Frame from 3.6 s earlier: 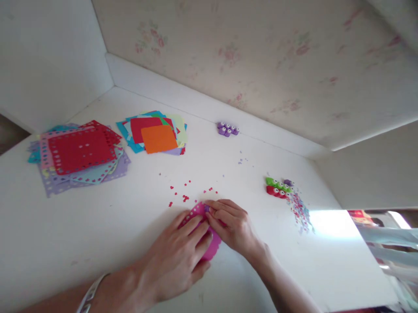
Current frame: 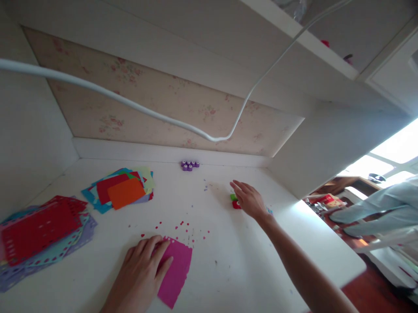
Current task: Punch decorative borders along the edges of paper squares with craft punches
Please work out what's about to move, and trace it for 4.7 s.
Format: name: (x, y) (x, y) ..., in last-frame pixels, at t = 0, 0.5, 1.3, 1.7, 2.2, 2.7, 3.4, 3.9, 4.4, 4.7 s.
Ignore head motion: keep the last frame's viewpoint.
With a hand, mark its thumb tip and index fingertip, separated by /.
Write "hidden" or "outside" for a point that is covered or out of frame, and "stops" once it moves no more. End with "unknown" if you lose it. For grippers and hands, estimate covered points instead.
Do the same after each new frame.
pink paper square: (174, 270) (170, 271) (165, 276) (163, 275) (175, 267) (172, 261) (165, 268) (169, 265) stops
purple craft punch: (190, 168) (190, 168) (190, 168) (190, 168) (190, 168) (190, 168) (193, 197) (191, 240) stops
left hand: (167, 256)/(171, 243) (166, 244)/(168, 232) (160, 244)/(166, 240) (153, 237)/(159, 235) (168, 266)/(170, 249) (160, 259)/(166, 241) (159, 250)/(164, 249) (168, 243)/(166, 236) stops
right hand: (239, 193)/(231, 184) (187, 235)/(172, 230) (174, 245)/(158, 250) (176, 246)/(156, 246) (195, 186)/(195, 192) (188, 166)/(190, 165) (194, 198)/(191, 195) (192, 244)/(190, 235) stops

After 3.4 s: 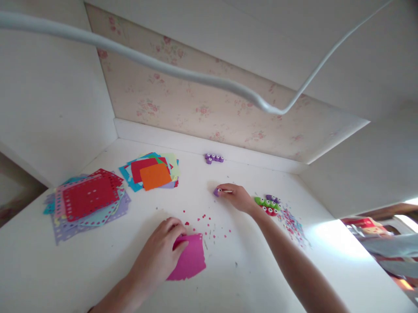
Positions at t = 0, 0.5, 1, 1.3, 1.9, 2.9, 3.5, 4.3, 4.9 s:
pink paper square: (188, 257) (195, 257) (192, 255) (192, 256) (192, 254) (194, 255) (191, 253) (189, 247) (191, 248)
purple craft punch: (217, 192) (216, 237) (215, 237) (215, 237) (214, 236) (207, 245) stops
left hand: (185, 239)/(189, 239) (194, 235)/(192, 226) (192, 234)/(190, 225) (192, 235)/(190, 227) (192, 235)/(190, 227) (193, 243)/(192, 223) (197, 266)/(198, 240) (198, 267)/(198, 239) (200, 266)/(197, 243)
right hand: (219, 194)/(216, 191) (219, 243)/(216, 232) (217, 241)/(216, 231) (218, 242)/(216, 231) (216, 243)/(215, 233) (209, 251)/(206, 242) (210, 240)/(204, 241) (209, 239)/(201, 235) (207, 240)/(199, 233)

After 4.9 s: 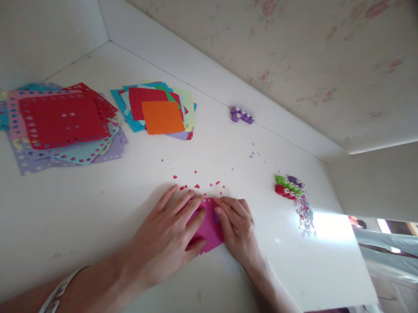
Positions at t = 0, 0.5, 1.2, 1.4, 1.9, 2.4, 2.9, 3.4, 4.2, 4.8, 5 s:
pink paper square: (208, 227) (218, 228) (218, 228) (218, 228) (218, 228) (207, 217) (209, 217) (212, 230) (208, 225) stops
purple craft punch: (217, 217) (238, 215) (287, 188) (298, 175) (289, 176) stops
purple craft punch: (235, 117) (235, 117) (235, 117) (235, 117) (235, 117) (237, 117) (241, 138) (229, 197) (227, 198) (218, 202) (216, 204)
left hand: (209, 238)/(208, 211) (207, 237)/(209, 214) (201, 223)/(207, 205) (200, 220)/(206, 203) (200, 220)/(205, 201) (190, 206)/(199, 182) (195, 196)/(195, 177) (200, 203)/(199, 184) (201, 205)/(198, 185) (200, 212)/(204, 189) (202, 219)/(209, 197)
right hand: (220, 210)/(212, 200) (249, 211)/(242, 204) (298, 192)/(293, 186) (307, 175)/(301, 171) (301, 171)/(293, 168) (246, 123)/(242, 112) (244, 139)/(239, 137) (243, 206)/(238, 195) (235, 208)/(236, 198) (221, 212)/(219, 202) (226, 206)/(220, 200)

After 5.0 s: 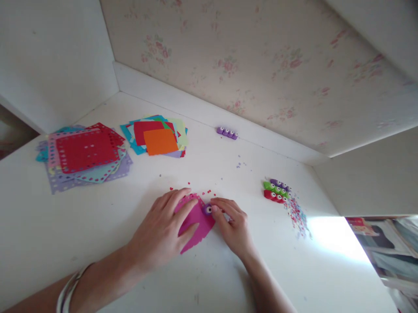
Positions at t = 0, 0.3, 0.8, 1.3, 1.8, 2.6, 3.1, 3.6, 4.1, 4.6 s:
purple craft punch: (208, 210) (203, 209) (200, 208) (200, 206) (200, 209) (215, 217) (241, 211) (286, 180) (276, 180) (274, 180)
left hand: (193, 221)/(199, 201) (196, 234)/(199, 215) (198, 235)/(200, 215) (198, 235)/(200, 215) (199, 234)/(199, 215) (195, 228)/(199, 206) (193, 225)/(201, 216) stops
right hand: (214, 209)/(208, 204) (210, 207)/(204, 205) (209, 208)/(203, 208) (209, 207)/(203, 208) (208, 206)/(200, 207) (214, 207)/(209, 217) (236, 206)/(231, 204) (281, 179)/(277, 177) (278, 174)/(273, 176) (277, 182)/(271, 182)

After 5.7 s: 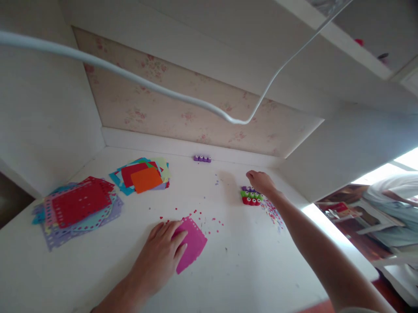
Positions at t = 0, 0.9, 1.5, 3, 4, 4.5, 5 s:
pink paper square: (190, 243) (175, 221) (185, 228) (186, 231) (186, 235) (188, 234) (191, 236)
purple craft punch: (209, 159) (212, 169) (205, 217) (204, 222) (199, 225) (198, 228) (198, 229)
left hand: (182, 243)/(189, 235) (169, 219)/(162, 199) (178, 226)/(182, 210) (182, 233)/(186, 222) (185, 236)/(188, 223) (188, 242)/(187, 221) (189, 247)/(190, 231)
right hand: (244, 179)/(246, 177) (210, 168)/(210, 166) (206, 221)/(207, 215) (205, 225)/(203, 218) (202, 229)/(197, 223) (202, 226)/(196, 221) (200, 227)/(195, 225)

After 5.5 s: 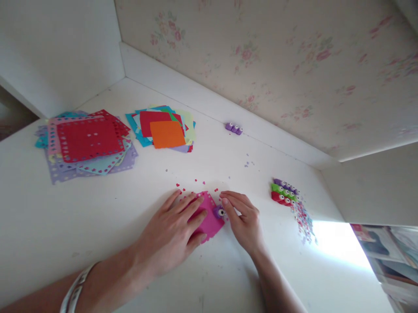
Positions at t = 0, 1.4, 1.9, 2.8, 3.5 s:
pink paper square: (208, 217) (208, 219) (208, 219) (208, 219) (196, 214)
purple craft punch: (219, 212) (235, 211) (246, 214) (300, 186) (300, 186)
left hand: (207, 233)/(209, 214) (205, 233)/(208, 215) (204, 234)/(209, 213) (203, 233)/(210, 213) (185, 206)/(190, 187)
right hand: (224, 202)/(217, 198) (244, 206)/(240, 201) (257, 215)/(247, 213) (306, 180)/(299, 178) (235, 132)/(237, 128)

